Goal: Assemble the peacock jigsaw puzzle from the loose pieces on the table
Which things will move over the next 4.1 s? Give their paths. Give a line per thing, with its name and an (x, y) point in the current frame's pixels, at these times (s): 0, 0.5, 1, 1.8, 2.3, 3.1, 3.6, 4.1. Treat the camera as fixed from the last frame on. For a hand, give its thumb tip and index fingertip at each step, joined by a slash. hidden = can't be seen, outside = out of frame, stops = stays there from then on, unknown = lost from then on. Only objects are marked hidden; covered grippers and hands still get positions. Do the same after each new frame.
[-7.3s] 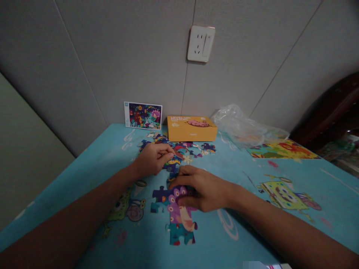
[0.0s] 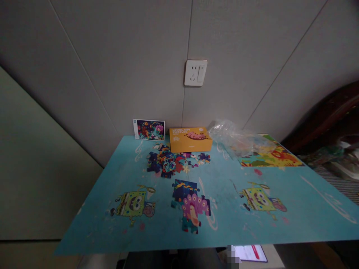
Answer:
light blue puzzle piece with white tip: hidden hidden hidden (193, 160) (192, 161) (184, 167) (195, 152) (219, 155)

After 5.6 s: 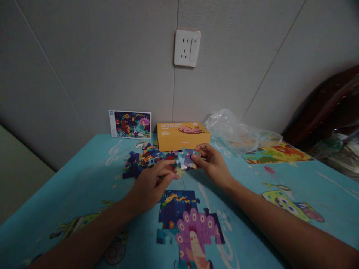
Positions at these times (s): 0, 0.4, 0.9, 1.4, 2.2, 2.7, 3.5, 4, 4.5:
purple and turquoise puzzle piece: (186, 159) (200, 153) hidden hidden hidden hidden hidden hidden hidden
teal puzzle piece with pink plant: hidden hidden hidden (188, 154) (177, 170) (177, 172) (175, 164) (203, 151) (201, 155)
left hand: (172, 174)/(175, 165) (169, 173)/(175, 173) (170, 175)/(176, 175) (170, 174)/(175, 174) (170, 172)/(172, 158) (171, 173)/(174, 162) (170, 173)/(171, 161) (171, 176)/(177, 173) (153, 162)/(158, 160)
right hand: (193, 155)/(197, 152) (206, 155)/(203, 153) (185, 171)/(184, 162) (191, 163)/(191, 152) (178, 180)/(175, 161) (180, 180)/(171, 162) (182, 168)/(178, 160) (210, 148)/(204, 145) (205, 150)/(203, 149)

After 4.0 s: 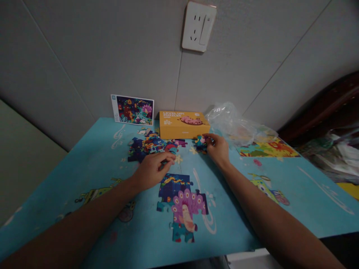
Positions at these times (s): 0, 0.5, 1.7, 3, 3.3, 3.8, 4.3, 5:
red puzzle piece: hidden (169, 156) (170, 160) (173, 157) (178, 156) (194, 145) (193, 147) hidden
blue puzzle piece with white pattern: hidden hidden hidden hidden hidden hidden (163, 159) (176, 158)
left hand: (170, 162)/(175, 160) (155, 150)/(159, 148) (162, 158)/(164, 146) (163, 158)/(163, 149) (163, 158)/(163, 149) (161, 154)/(154, 136) (157, 152)/(159, 147) (169, 156)/(175, 154)
right hand: (208, 140)/(202, 136) (202, 141)/(201, 139) (175, 165)/(170, 162) (179, 162)/(174, 146) (185, 158)/(177, 145) (201, 145)/(197, 140) (192, 147)/(188, 146) (180, 155)/(178, 149)

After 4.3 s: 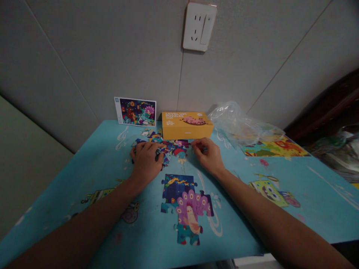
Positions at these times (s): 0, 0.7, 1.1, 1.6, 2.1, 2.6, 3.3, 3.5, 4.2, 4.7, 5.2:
blue puzzle piece with white pattern: (167, 159) (180, 159) (181, 156) (197, 143) hidden hidden hidden hidden hidden hidden hidden
light blue puzzle piece with purple spots: hidden hidden hidden (164, 157) (175, 152) (180, 152) (184, 151) (184, 151) (193, 141) (198, 145) hidden
teal, yellow and white puzzle piece: hidden hidden hidden hidden hidden (175, 163) (175, 161) (177, 160) (172, 151) (164, 145) (187, 150)
left hand: (160, 152)/(163, 147) (172, 157)/(179, 155) (171, 156)/(176, 151) (167, 162)/(166, 149) (169, 156)/(176, 146) (174, 162)/(176, 146) (176, 158)/(173, 153) (175, 157)/(173, 153) (171, 152)/(167, 148) (163, 148)/(156, 137) (170, 156)/(173, 146)
right hand: (195, 147)/(192, 146) (184, 156)/(182, 149) (186, 152)/(184, 150) (203, 142)/(201, 141) (183, 152)/(182, 150) (182, 156)/(186, 157) (187, 151)/(193, 161) (186, 151)/(193, 161) (197, 142)/(199, 154) (204, 142)/(207, 150) (190, 150)/(191, 156)

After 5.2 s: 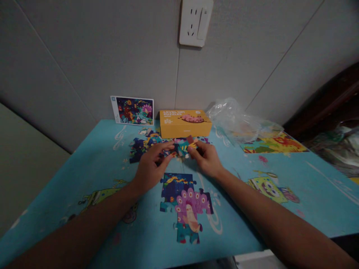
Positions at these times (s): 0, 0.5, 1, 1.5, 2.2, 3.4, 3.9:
teal, yellow and white puzzle piece: (186, 148) (198, 142) (196, 142) hidden hidden hidden hidden
orange and blue puzzle piece: hidden (156, 149) (156, 149) (155, 147) (176, 155) (193, 140) (192, 141)
left hand: (169, 155)/(171, 145) (161, 156)/(156, 145) (158, 154)/(154, 143) (154, 151)/(155, 142) (169, 156)/(173, 149) (163, 158)/(160, 144) (166, 159)/(165, 148)
right hand: (188, 148)/(190, 155) (200, 141)/(204, 149) (201, 141)/(200, 139) (193, 147)/(191, 148) (181, 160)/(186, 165) (196, 143)/(194, 149) (190, 145)/(193, 154)

